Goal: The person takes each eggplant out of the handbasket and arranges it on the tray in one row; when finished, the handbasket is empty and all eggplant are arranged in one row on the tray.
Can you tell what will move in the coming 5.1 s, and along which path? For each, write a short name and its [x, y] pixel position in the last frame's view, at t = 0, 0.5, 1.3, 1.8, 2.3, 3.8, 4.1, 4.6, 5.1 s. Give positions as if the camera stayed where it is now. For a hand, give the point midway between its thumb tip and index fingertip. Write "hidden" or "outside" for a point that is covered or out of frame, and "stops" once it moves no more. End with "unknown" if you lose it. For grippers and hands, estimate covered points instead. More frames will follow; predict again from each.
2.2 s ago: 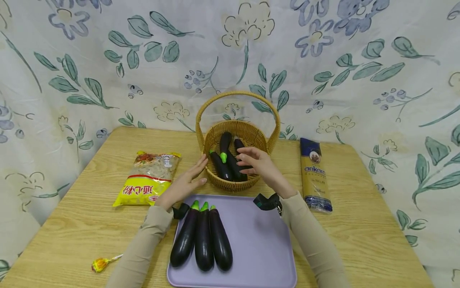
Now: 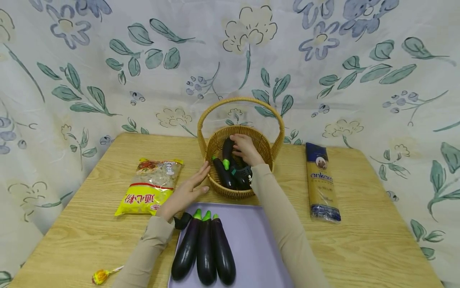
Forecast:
dark purple eggplant with green stem: [227, 152] [218, 152] [221, 154] [227, 150] [234, 158] [249, 189] [254, 196] [257, 206] [251, 214]
right hand: [228, 135] [223, 138] [217, 133] [226, 129] [237, 136] [258, 170] [264, 179] [268, 191] [259, 200]

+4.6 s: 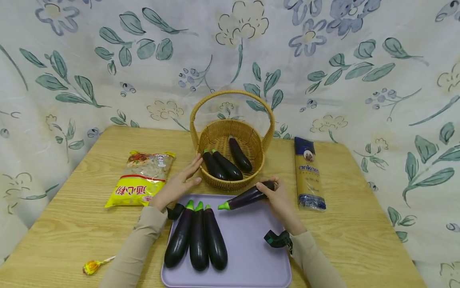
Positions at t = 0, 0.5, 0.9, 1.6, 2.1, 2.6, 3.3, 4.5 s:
dark purple eggplant with green stem: [248, 197] [243, 204] [239, 211] [229, 236] stops
right hand: [259, 183] [249, 192] [244, 208] [227, 230] [233, 209] [236, 165] [234, 141] [234, 145]

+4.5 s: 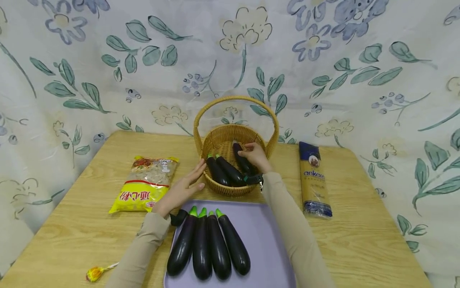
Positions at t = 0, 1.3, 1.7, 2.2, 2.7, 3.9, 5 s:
purple eggplant with pale stem: [242, 158] [242, 150] [239, 146] [239, 145] [241, 158] [246, 184] [249, 201]
right hand: [237, 150] [237, 147] [234, 139] [235, 139] [240, 150] [243, 175] [243, 190]

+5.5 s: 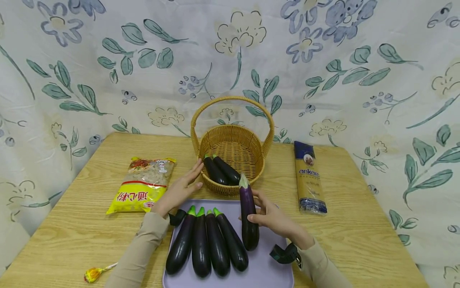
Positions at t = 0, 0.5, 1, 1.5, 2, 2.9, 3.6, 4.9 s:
purple eggplant with pale stem: [248, 214] [248, 222] [250, 228] [249, 238] [247, 240] [255, 237] stops
right hand: [241, 203] [241, 213] [243, 219] [243, 223] [240, 228] [245, 214] [245, 191] [224, 153]

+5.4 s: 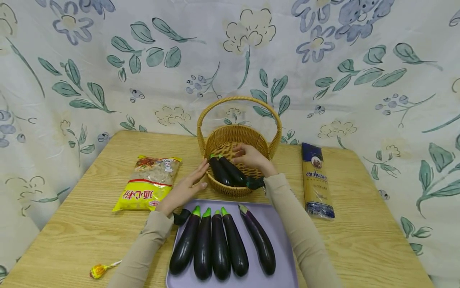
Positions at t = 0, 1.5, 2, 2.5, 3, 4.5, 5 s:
dark purple eggplant with green stem: [234, 171] [232, 171] [232, 169] [236, 165] [238, 159] [246, 176] [251, 197]
right hand: [227, 156] [220, 165] [221, 162] [224, 155] [230, 149] [241, 165] [244, 186]

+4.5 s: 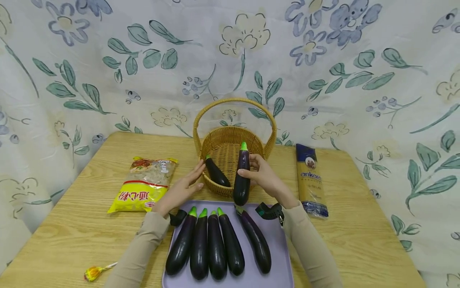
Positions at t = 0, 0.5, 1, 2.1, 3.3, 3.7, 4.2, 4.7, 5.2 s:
dark purple eggplant with green stem: [242, 175] [247, 196] [257, 206] [259, 234] [264, 233] stops
right hand: [237, 165] [240, 186] [250, 194] [247, 220] [252, 208] [250, 198] [246, 180] [236, 160] [226, 156]

